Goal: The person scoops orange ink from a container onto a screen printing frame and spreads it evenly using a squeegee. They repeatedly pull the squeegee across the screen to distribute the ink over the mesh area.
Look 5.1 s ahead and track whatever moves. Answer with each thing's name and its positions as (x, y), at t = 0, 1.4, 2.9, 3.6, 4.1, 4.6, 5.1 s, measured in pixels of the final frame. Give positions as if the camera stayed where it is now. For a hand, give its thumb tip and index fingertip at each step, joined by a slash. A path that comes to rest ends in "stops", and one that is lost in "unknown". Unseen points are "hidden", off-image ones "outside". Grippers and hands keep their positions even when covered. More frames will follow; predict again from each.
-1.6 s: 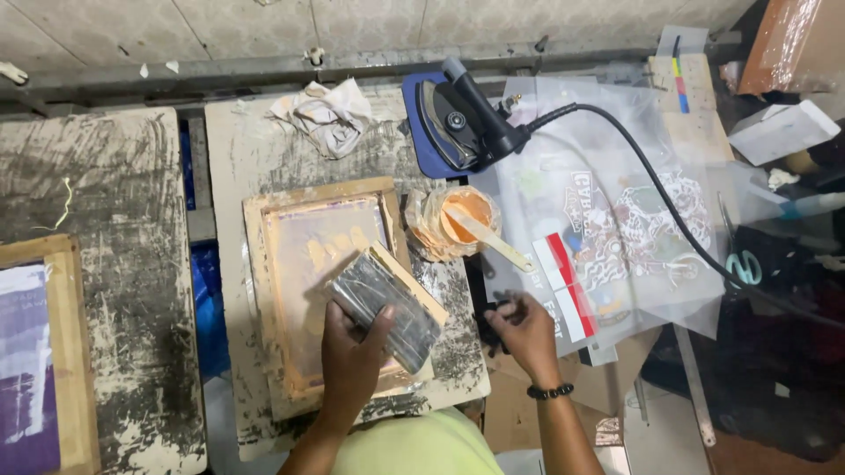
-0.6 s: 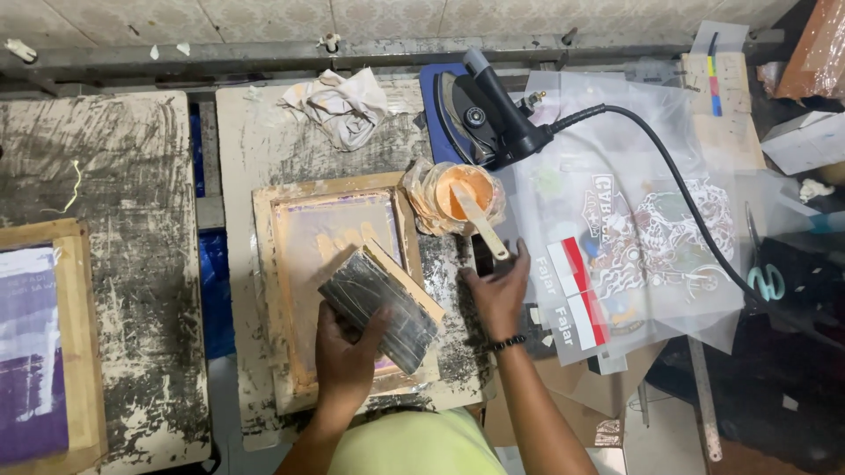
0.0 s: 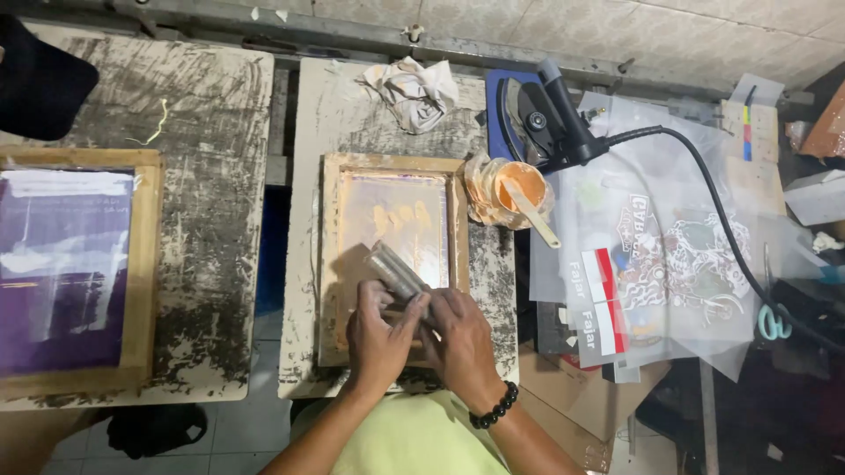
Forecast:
squeegee with metal handle: (400, 280) (455, 223) (402, 211) (393, 220) (392, 215) (399, 202) (402, 223)
left hand: (423, 300)/(393, 295) (674, 421)/(709, 368) (342, 290)/(338, 271) stops
right hand: (423, 323)/(423, 294) (436, 228)/(460, 224) (420, 222)/(417, 221) (411, 231)/(408, 227) (409, 230)/(402, 220) (416, 213)/(416, 210) (417, 240)/(410, 229)

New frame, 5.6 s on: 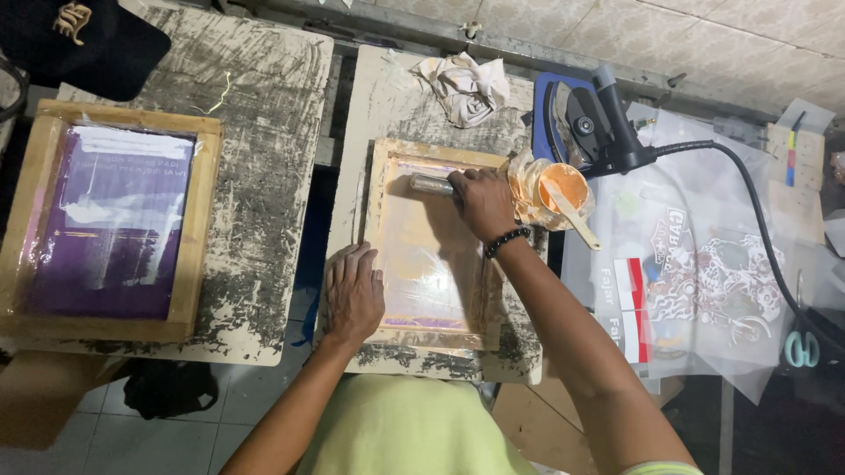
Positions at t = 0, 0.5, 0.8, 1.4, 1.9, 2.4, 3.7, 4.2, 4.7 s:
squeegee with metal handle: (440, 186) (437, 233) (433, 244) (429, 234) (435, 228) (436, 191) (430, 222) (436, 268) (434, 236)
right hand: (456, 201)/(457, 197) (452, 245)/(450, 237) (442, 251)/(437, 243) (445, 246)/(445, 242) (442, 240)/(434, 230) (452, 206)/(452, 198) (448, 233)/(448, 230) (451, 282)/(451, 270) (449, 236)/(446, 231)

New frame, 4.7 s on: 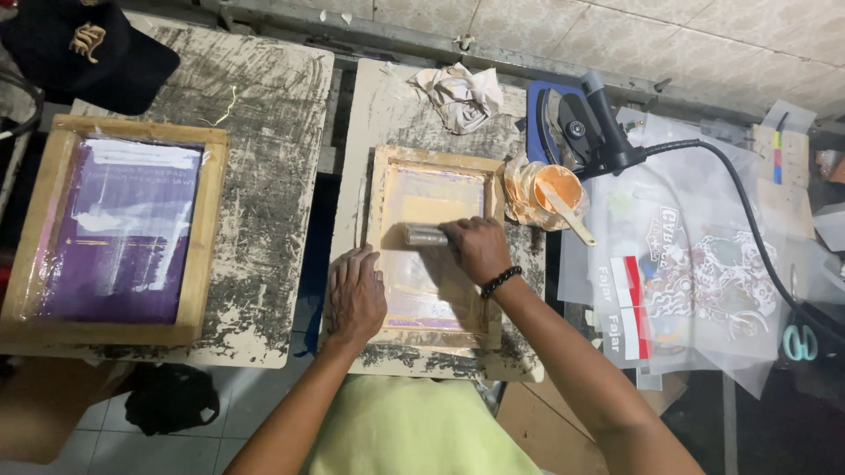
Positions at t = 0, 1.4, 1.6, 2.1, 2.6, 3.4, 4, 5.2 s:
squeegee with metal handle: (434, 236) (468, 230) (484, 246) (488, 256) (492, 255) (492, 255) (492, 255) (483, 252)
left hand: (377, 272)/(378, 256) (374, 272)/(378, 257) (374, 272)/(379, 256) (371, 277)/(362, 255) (367, 322)/(353, 308) (359, 318)/(354, 306) (358, 309)/(354, 303) (359, 281)/(358, 269)
right hand: (449, 237)/(446, 232) (468, 251)/(481, 233) (477, 245)/(496, 247) (511, 253)/(519, 252) (489, 335)/(491, 330) (501, 332)/(504, 326) (514, 331)/(514, 330) (501, 262)/(515, 259)

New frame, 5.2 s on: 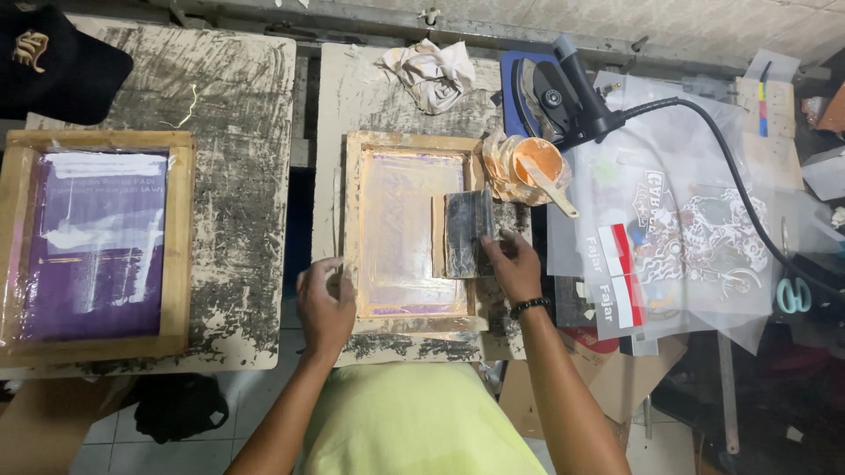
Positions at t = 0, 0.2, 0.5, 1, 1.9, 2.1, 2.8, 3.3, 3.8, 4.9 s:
squeegee with metal handle: (462, 234) (461, 233) (454, 197) (409, 208) (415, 221) (410, 203) (409, 214) (411, 201) (409, 169) (417, 185)
left hand: (342, 274)/(340, 262) (361, 255)/(360, 245) (365, 254)/(364, 244) (365, 253)/(364, 243) (361, 252)/(363, 243) stops
right hand: (485, 242)/(500, 238) (471, 235)/(486, 243) (460, 208)/(474, 200) (430, 222)/(423, 217) (433, 236)/(427, 225) (422, 223)/(415, 216) (423, 229)/(420, 219) (419, 216)/(414, 210) (424, 187)/(422, 174) (433, 202)/(432, 194)

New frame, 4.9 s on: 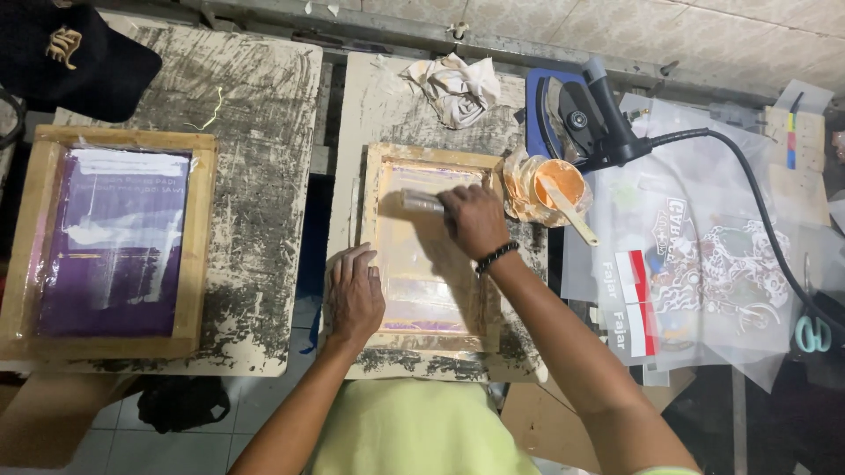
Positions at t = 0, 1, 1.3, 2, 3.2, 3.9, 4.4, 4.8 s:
squeegee with metal handle: (434, 202) (428, 262) (439, 191) (440, 229) (491, 298) (532, 342) stops
left hand: (372, 269)/(377, 257) (371, 269)/(377, 256) (372, 271)/(378, 258) (377, 270)/(376, 250) (368, 308)/(347, 295) (358, 311)/(350, 299) (374, 311)/(361, 298) (362, 284)/(354, 273)
right hand: (449, 218)/(448, 211) (438, 257)/(434, 249) (445, 197)/(446, 192) (441, 233)/(432, 222) (473, 265)/(490, 251) (501, 306)/(504, 310) (518, 307)/(513, 311) (538, 293)/(535, 285)

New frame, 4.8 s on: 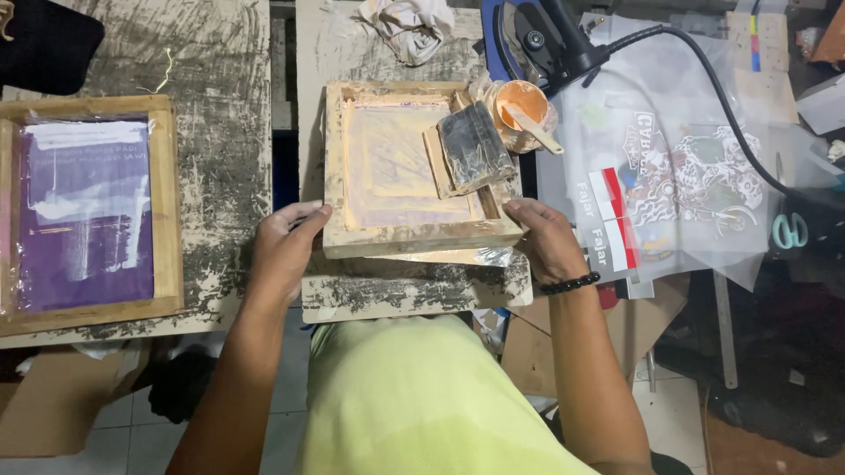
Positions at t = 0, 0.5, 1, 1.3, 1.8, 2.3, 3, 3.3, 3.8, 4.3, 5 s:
squeegee with metal handle: (467, 150) (467, 150) (437, 133) (428, 124) (364, 58) (365, 95) (358, 108) (368, 85) (371, 73) (360, 126) (363, 104)
wooden screen frame with orange ink: (413, 169) (406, 185) stops
left hand: (329, 209)/(322, 204) (336, 254)/(329, 240) (335, 220)/(330, 201) (346, 203)/(344, 182) stops
right hand: (508, 207)/(506, 202) (479, 253)/(488, 238) (467, 170)/(481, 166) (455, 166)/(469, 168) (426, 155)/(420, 141) (417, 186)/(411, 181) (411, 188)/(409, 184) (420, 175)/(416, 164) (421, 146)/(419, 139) (417, 216)/(416, 205) (427, 180)/(422, 170)

